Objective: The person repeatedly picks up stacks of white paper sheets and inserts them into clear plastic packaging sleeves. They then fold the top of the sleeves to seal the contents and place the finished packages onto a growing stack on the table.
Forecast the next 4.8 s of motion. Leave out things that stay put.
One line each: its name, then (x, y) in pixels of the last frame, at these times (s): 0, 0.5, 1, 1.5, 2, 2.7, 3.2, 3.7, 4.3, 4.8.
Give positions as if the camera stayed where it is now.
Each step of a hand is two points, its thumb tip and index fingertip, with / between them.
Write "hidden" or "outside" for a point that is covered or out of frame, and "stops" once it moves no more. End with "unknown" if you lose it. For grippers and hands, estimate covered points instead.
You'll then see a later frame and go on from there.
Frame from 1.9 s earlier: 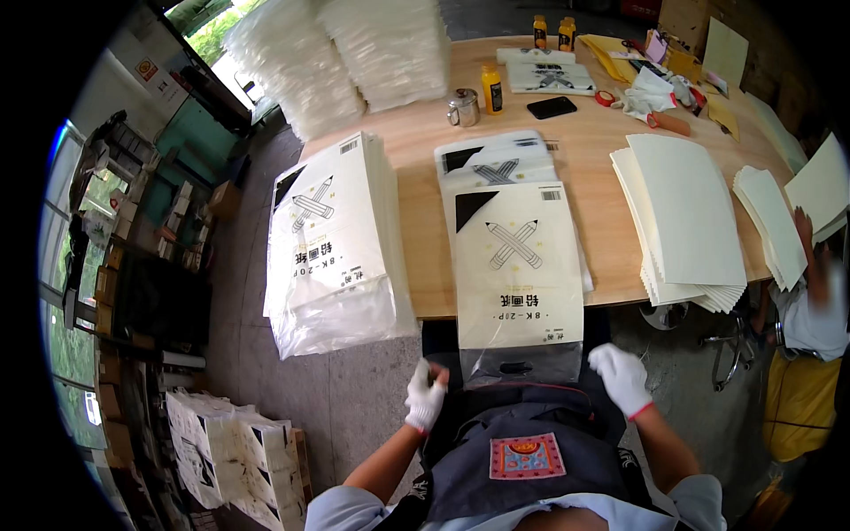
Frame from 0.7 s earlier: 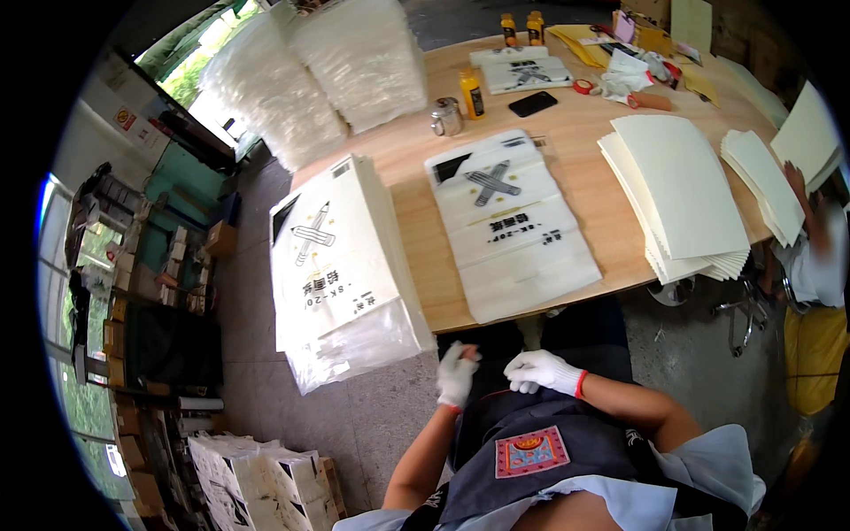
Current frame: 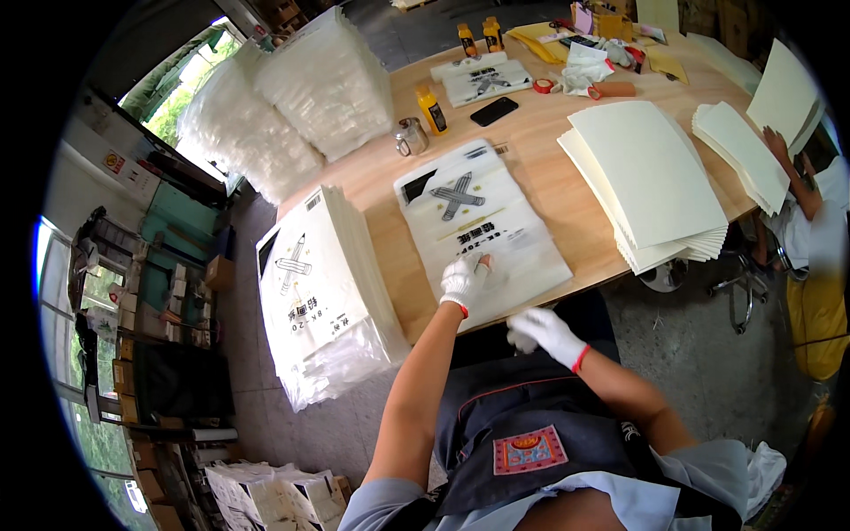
clear printed plastic sleeve: (478, 228) (492, 228) (509, 247) (496, 229) (507, 235) (501, 263) (456, 235) (482, 250) (503, 315) (502, 281)
bundle of white paper sheets: (648, 170) (648, 170) (648, 170) (658, 169) (641, 214) (612, 241) (551, 291) (510, 279) (507, 321) (500, 269)
left hand: (488, 261)/(486, 262) (444, 199)/(441, 181) (582, 322)/(603, 308) (551, 264)/(557, 256) (594, 246)/(601, 247) (526, 251)/(525, 218) (534, 347)/(534, 323) (548, 298)/(550, 293) (478, 418)/(472, 424) (465, 405)/(460, 404)
right hand: (517, 318)/(515, 322) (531, 270)/(540, 283) (520, 271)/(517, 255) (650, 254)/(648, 238) (628, 295)/(632, 278) (627, 291)/(631, 277) (582, 292)/(582, 293) (545, 321)/(545, 304) (599, 387)/(611, 387) (597, 371)/(602, 375)

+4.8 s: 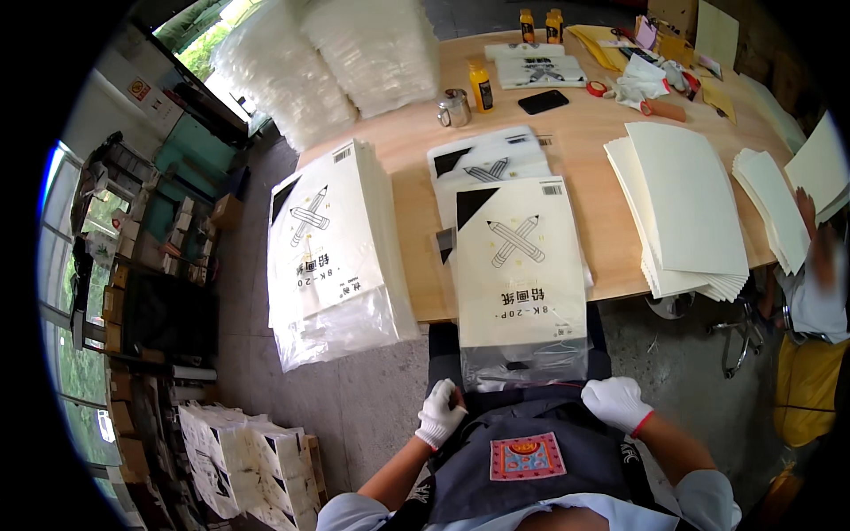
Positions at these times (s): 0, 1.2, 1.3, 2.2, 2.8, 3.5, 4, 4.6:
clear printed plastic sleeve: (521, 276) (321, 257) stops
bundle of white paper sheets: (521, 263) (319, 243) stops
clear printed plastic sleeve: (448, 244) (448, 244) (448, 244) (481, 207) (489, 221) (505, 219) (549, 254) (526, 237)
left hand: (457, 394)/(453, 391) (460, 356)/(453, 342) (482, 352)/(477, 334) (492, 238)/(479, 224) (531, 265)/(523, 259) (527, 247)/(526, 232) (604, 295)/(626, 277) (573, 287)/(580, 280)
right hand: (594, 384)/(598, 389) (468, 387)/(471, 392) (479, 386)/(482, 390) (535, 376)/(533, 380) (536, 365)/(534, 369) (559, 262)/(562, 271) (562, 281)/(559, 276) (666, 275)/(662, 257)

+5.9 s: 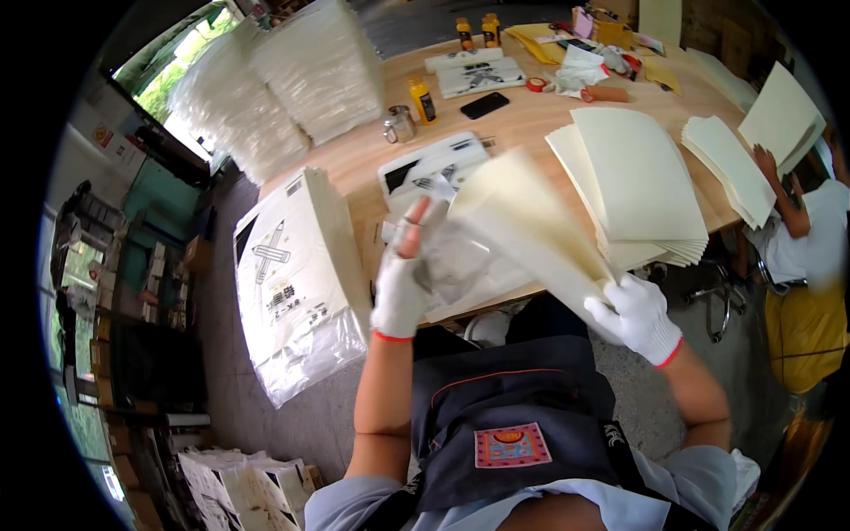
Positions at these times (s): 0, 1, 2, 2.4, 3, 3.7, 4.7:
clear printed plastic sleeve: (452, 246) (453, 259) (489, 315) (479, 271) (317, 263) (286, 282) (286, 282)
bundle of white paper sheets: (538, 239) (474, 281) (490, 314) (476, 256) (314, 245) (282, 268) (282, 268)
clear printed plastic sleeve: (432, 166) (432, 166) (432, 166) (432, 166) (432, 166) (432, 166) (455, 222)
left hand: (415, 224)/(429, 200) (510, 325)/(515, 317) (471, 427)/(463, 426) (440, 392)/(435, 393) (270, 358)/(282, 363) (341, 369)/(345, 361) (470, 268)/(470, 269)
right hand: (598, 304)/(611, 299) (533, 326)/(535, 299) (557, 410)/(560, 406) (568, 367)/(572, 374) (411, 285)/(400, 289) (350, 451)/(348, 439) (499, 327)/(486, 324)

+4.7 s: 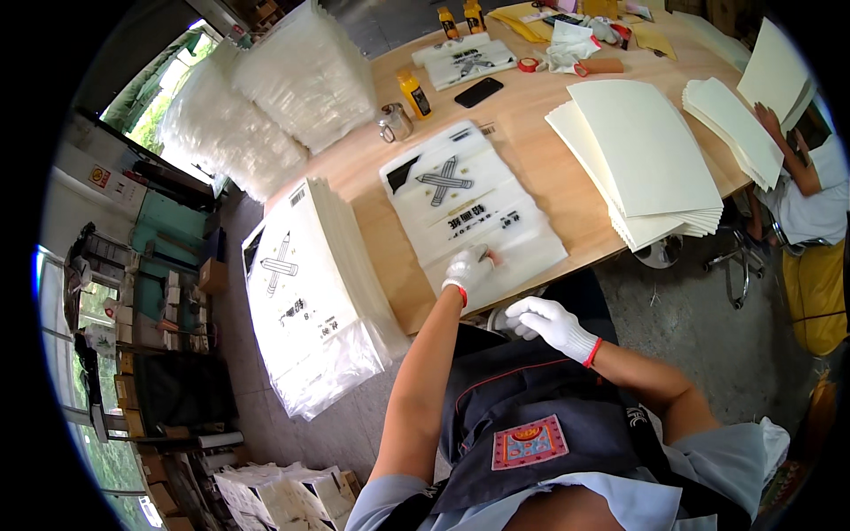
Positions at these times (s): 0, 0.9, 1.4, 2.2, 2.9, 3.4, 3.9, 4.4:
clear printed plastic sleeve: (469, 212) (491, 209) (571, 261) (516, 219) (507, 243) (439, 254) (495, 202) (499, 258)
bundle of white paper sheets: (645, 146) (645, 146) (645, 146) (653, 141) (618, 217) (555, 282) (498, 208) (512, 278)
left hand: (489, 258)/(489, 258) (456, 193)/(451, 175) (627, 359)/(647, 355) (588, 247)/(592, 239) (605, 318)/(606, 260) (530, 311)/(522, 262) (579, 288)/(603, 269) (497, 344)/(497, 328)
right hand: (524, 317)/(511, 315) (546, 248)/(559, 253) (513, 260)/(510, 245) (641, 212)/(639, 198) (614, 272)/(616, 258) (597, 304)/(608, 298) (511, 252)/(513, 227) (591, 286)/(597, 278)

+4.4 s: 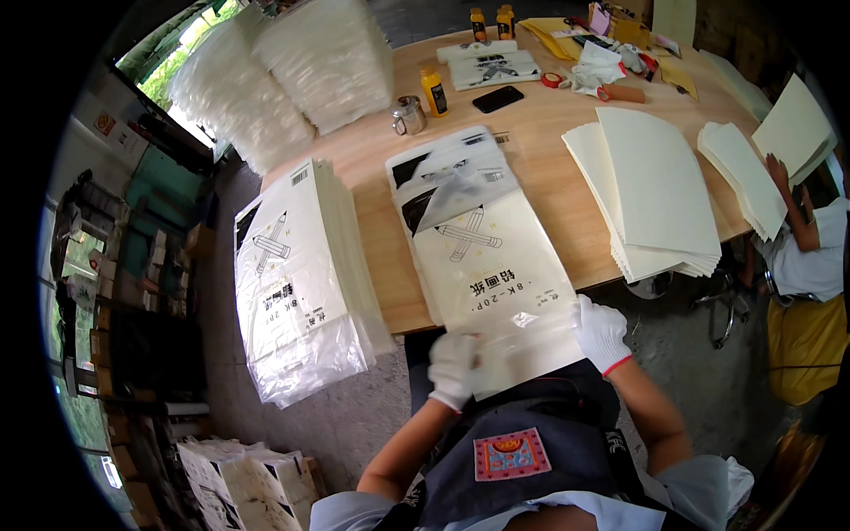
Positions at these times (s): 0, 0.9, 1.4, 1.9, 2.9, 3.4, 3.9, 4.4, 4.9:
clear printed plastic sleeve: (491, 272) (487, 287) (448, 289) (274, 290) (288, 281) stops
bundle of white paper sheets: (499, 292) (486, 273) (445, 274) (268, 275) (285, 266) stops
clear printed plastic sleeve: (449, 166) (449, 166) (449, 166) (449, 166) (474, 221) (474, 219) (474, 219) (479, 214) (486, 214)
left hand: (477, 356)/(479, 341) (443, 408)/(439, 405) (421, 354)/(414, 357) (262, 368)/(272, 376) (502, 301)/(500, 289) (484, 273)/(480, 273) (478, 267)/(479, 265) (467, 216)/(470, 213) (478, 206)/(483, 193)
right hand: (577, 310)/(583, 302) (574, 391)/(581, 390) (515, 344)/(501, 341) (343, 320)/(351, 307) (513, 358)/(504, 356) (514, 356)/(505, 355) (511, 357)/(503, 357) (504, 243)/(506, 244) (489, 224)/(490, 219)

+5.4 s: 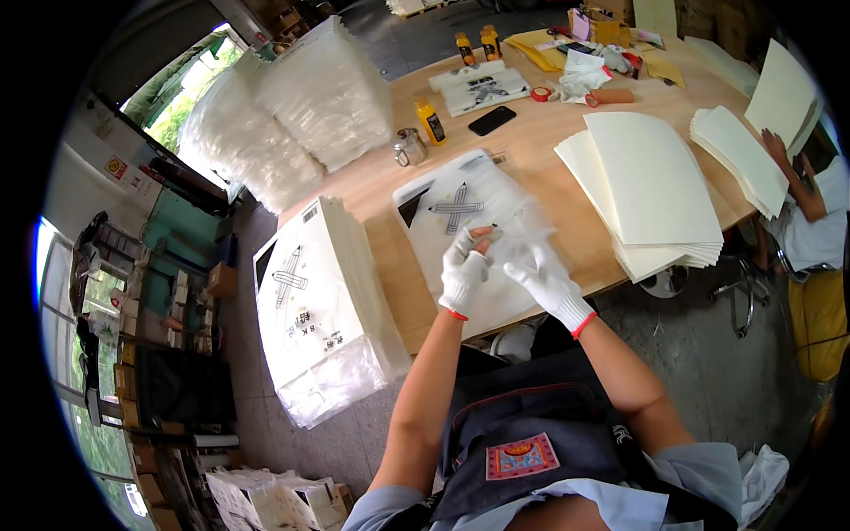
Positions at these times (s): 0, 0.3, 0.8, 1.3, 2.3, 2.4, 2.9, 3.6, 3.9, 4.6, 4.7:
clear printed plastic sleeve: (485, 232) (494, 236) (528, 276) (522, 248) (504, 259) (507, 271) (454, 255) (487, 251) (493, 283) (499, 289) (503, 287)
bundle of white paper sheets: (652, 177) (652, 177) (652, 177) (655, 179) (616, 264) (616, 266) (539, 293) (525, 276) (511, 309) (506, 278) (507, 275)
left hand: (485, 242)/(490, 231) (481, 237)/(484, 225) (601, 352)/(623, 345) (550, 282)/(555, 273) (579, 312)/(571, 275) (591, 322)/(582, 280) (460, 265)/(460, 220) (552, 322)/(559, 311) (516, 373)/(519, 362) (473, 399)/(467, 400) (469, 412)/(464, 409)
right hand: (514, 264)/(529, 251) (568, 295)/(574, 280) (532, 290)/(524, 274) (632, 244)/(631, 230) (630, 300)/(620, 283) (622, 302)/(614, 283) (604, 333)/(617, 325) (544, 338)/(541, 315) (583, 323)/(586, 314) (590, 376)/(600, 377) (599, 388)/(605, 388)

